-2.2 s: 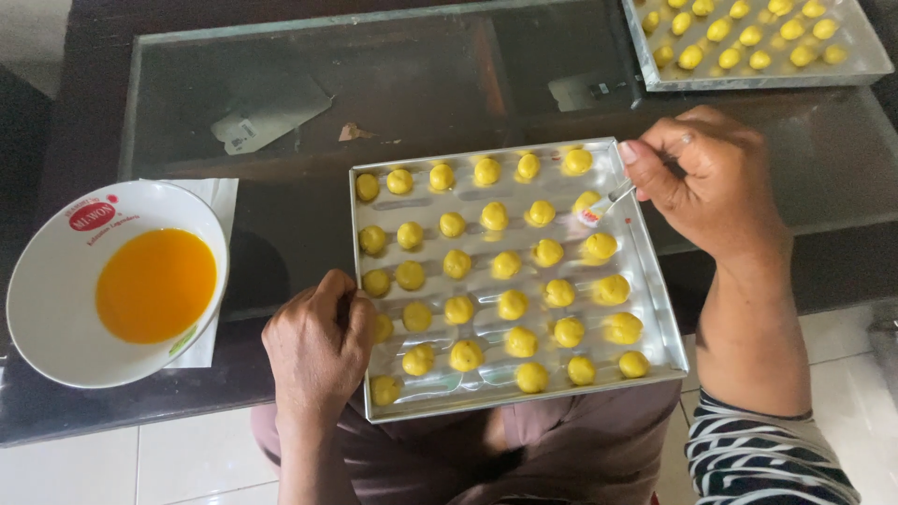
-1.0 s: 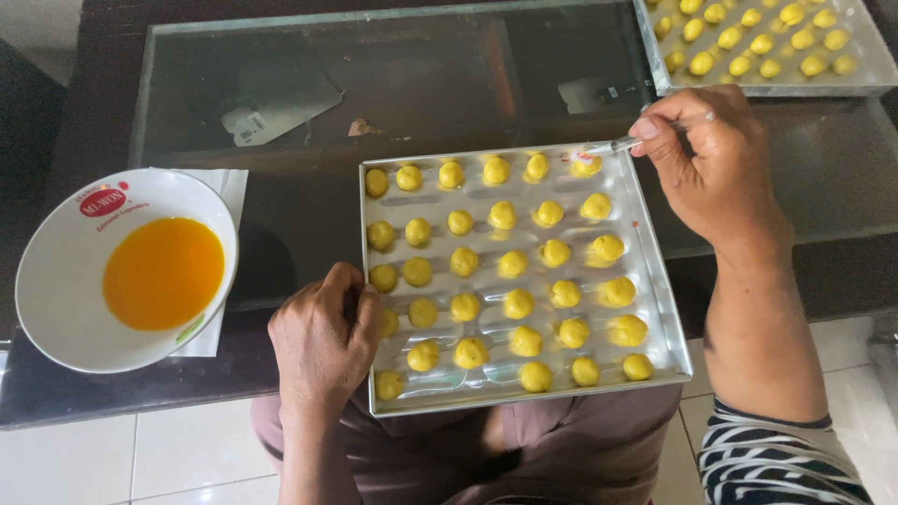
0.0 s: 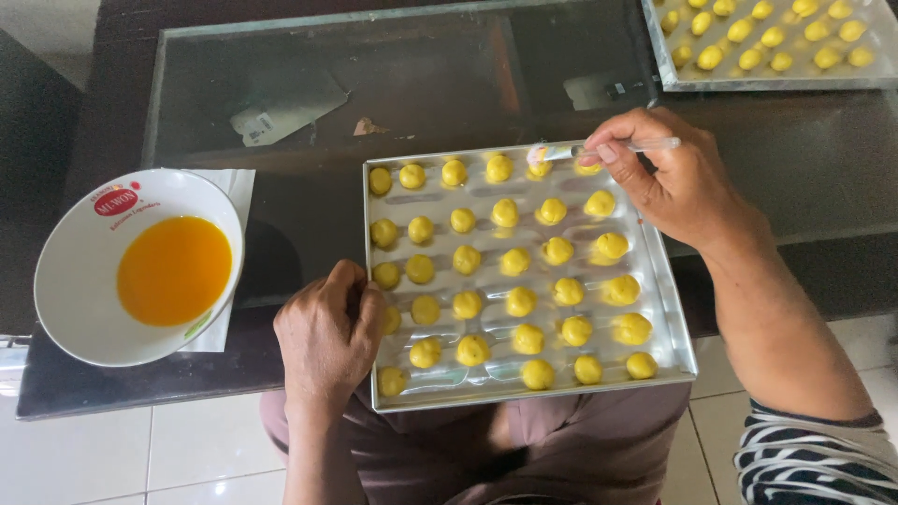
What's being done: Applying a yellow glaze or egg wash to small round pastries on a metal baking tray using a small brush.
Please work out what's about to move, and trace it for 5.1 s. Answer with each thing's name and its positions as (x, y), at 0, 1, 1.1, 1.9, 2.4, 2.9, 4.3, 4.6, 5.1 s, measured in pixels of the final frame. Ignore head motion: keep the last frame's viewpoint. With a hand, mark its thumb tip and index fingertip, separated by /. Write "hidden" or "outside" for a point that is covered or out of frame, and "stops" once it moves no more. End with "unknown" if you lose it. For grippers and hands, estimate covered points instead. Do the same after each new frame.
small clear-handled brush: (603, 149) (621, 187) (645, 177) (605, 190) (609, 199) (603, 207) (627, 244) (644, 249) (632, 287)
right hand: (602, 147)/(591, 144) (627, 170)/(611, 192) (648, 158)/(632, 184) (599, 179)/(604, 176) (598, 188)/(598, 197) (593, 205)/(593, 207) (602, 230)/(616, 237) (618, 249)/(632, 250) (607, 293)/(616, 289)

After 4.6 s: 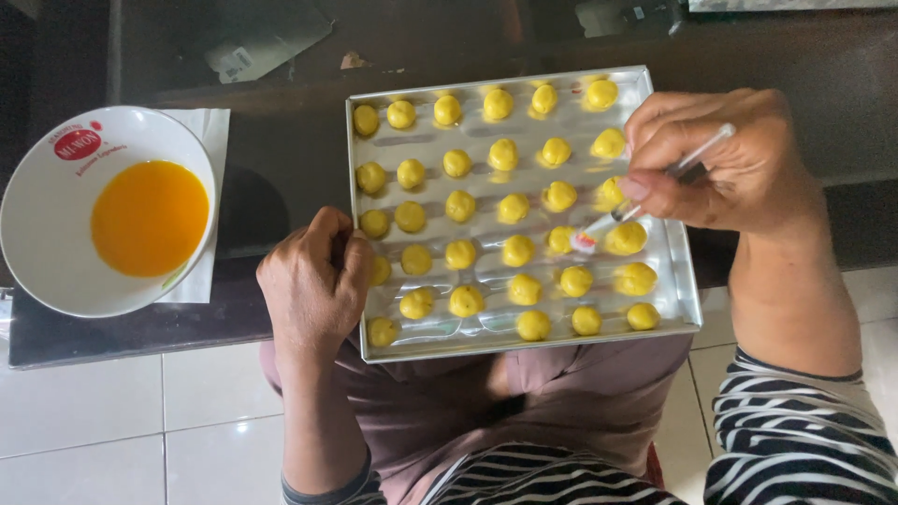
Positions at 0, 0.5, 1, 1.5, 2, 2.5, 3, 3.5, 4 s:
small clear-handled brush: (652, 188) (636, 231) (624, 253) (637, 265) (591, 274) (591, 271) (601, 229) (594, 192) (592, 194)
right hand: (622, 189)/(639, 190) (607, 239)/(618, 234) (602, 274)/(604, 265) (615, 281)/(617, 277) (574, 295)/(573, 289) (572, 286)/(578, 280) (583, 228)/(587, 237) (579, 179)/(579, 200) (578, 177)/(577, 201)

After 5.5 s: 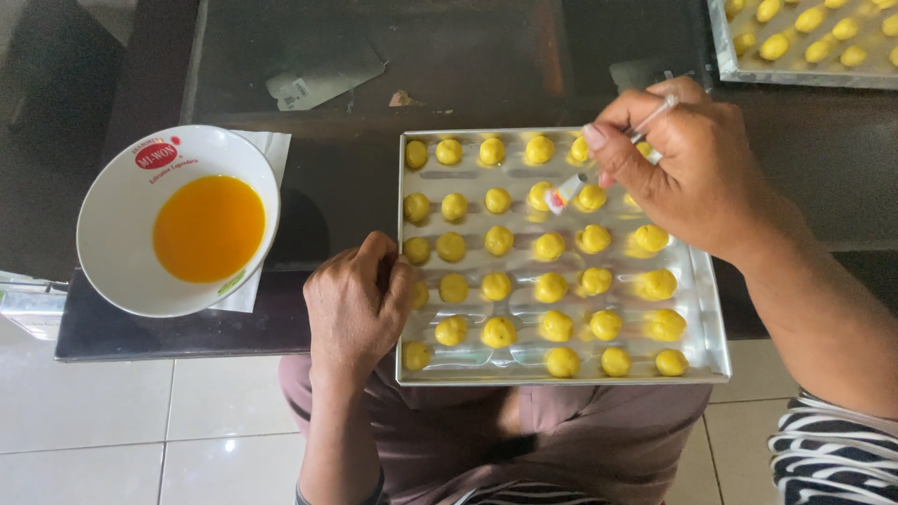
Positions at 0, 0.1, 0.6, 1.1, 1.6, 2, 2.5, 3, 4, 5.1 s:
small clear-handled brush: (610, 151) (603, 133) (612, 145) (588, 163) (613, 151) (608, 136) (617, 90) (609, 97) (550, 130) (551, 127)
right hand: (592, 133)/(599, 149) (587, 109)/(596, 129) (603, 125)/(600, 148) (578, 150)/(577, 154) (604, 126)/(605, 143) (596, 108)/(597, 135) (606, 59)/(609, 86) (600, 71)/(599, 94) (536, 122)/(541, 132) (538, 119)/(540, 124)

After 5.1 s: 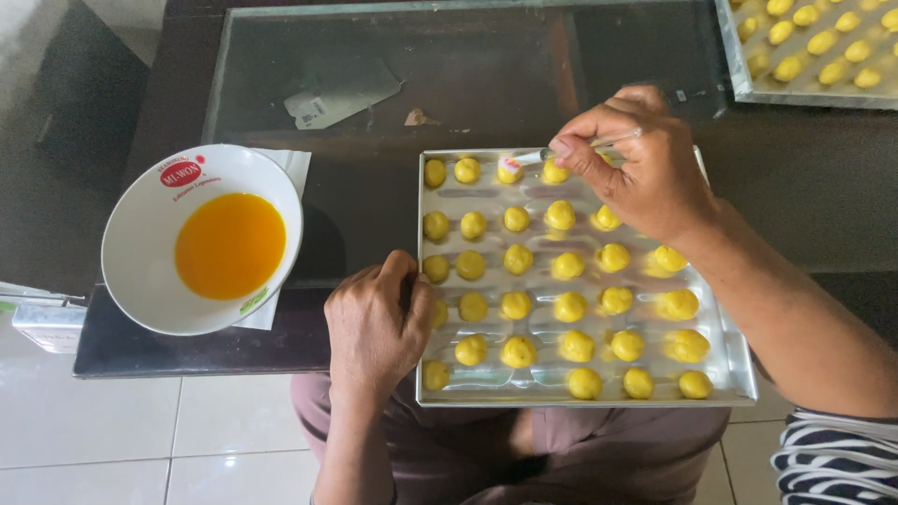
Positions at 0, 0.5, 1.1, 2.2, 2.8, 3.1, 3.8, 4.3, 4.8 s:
small clear-handled brush: (572, 149) (579, 150) (581, 141) (587, 170) (576, 203) (577, 221) (588, 211) (584, 226) (567, 268)
right hand: (560, 141)/(561, 146) (566, 141)/(569, 151) (571, 131)/(569, 145) (575, 151)/(573, 175) (560, 191)/(565, 213) (557, 219)/(563, 235) (571, 201)/(579, 231) (566, 223)/(572, 242) (553, 278)/(552, 272)

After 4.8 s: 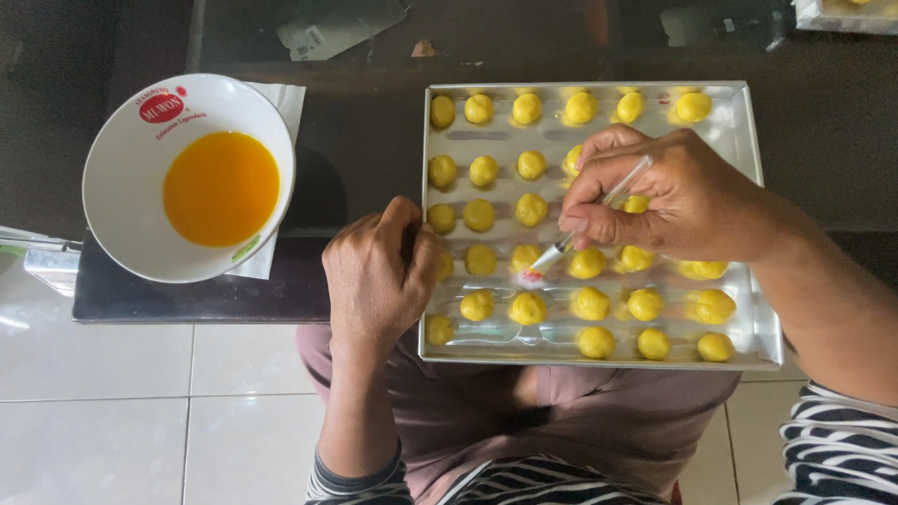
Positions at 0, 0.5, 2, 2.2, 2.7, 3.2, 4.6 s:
small clear-handled brush: (586, 219) (611, 178) (535, 245) (538, 280) (550, 201) (556, 217) (554, 159)
right hand: (570, 229)/(568, 223) (585, 173)/(590, 192) (524, 257)/(516, 253) (534, 304)/(515, 295) (533, 215)/(526, 209) (539, 221)/(529, 223) (540, 158)/(535, 161)

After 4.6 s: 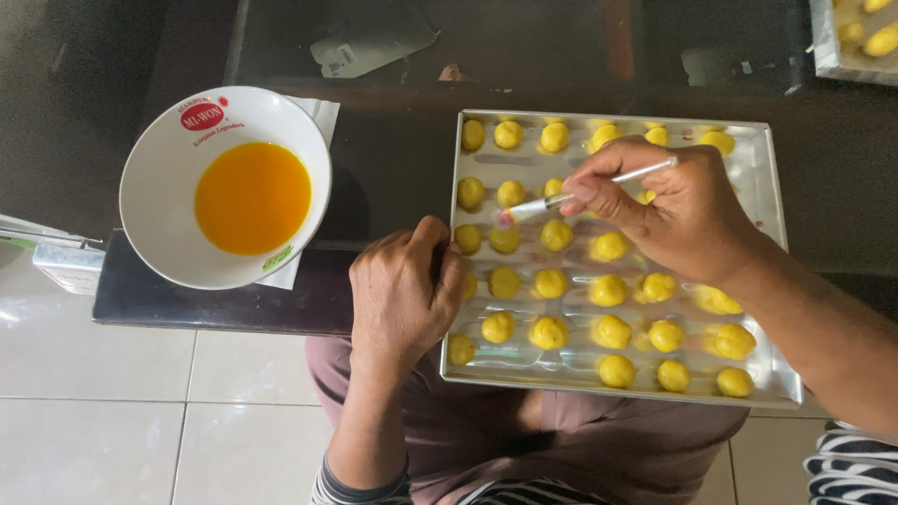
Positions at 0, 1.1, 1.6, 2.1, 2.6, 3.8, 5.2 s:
small clear-handled brush: (588, 189) (589, 157) (604, 155) (586, 88) (590, 109) (562, 146) (562, 201)
right hand: (576, 189)/(568, 190) (578, 150)/(573, 173) (587, 141)/(593, 188) (569, 74)/(569, 89) (572, 91)/(580, 125) (550, 158)/(551, 143) (548, 217)/(539, 205)

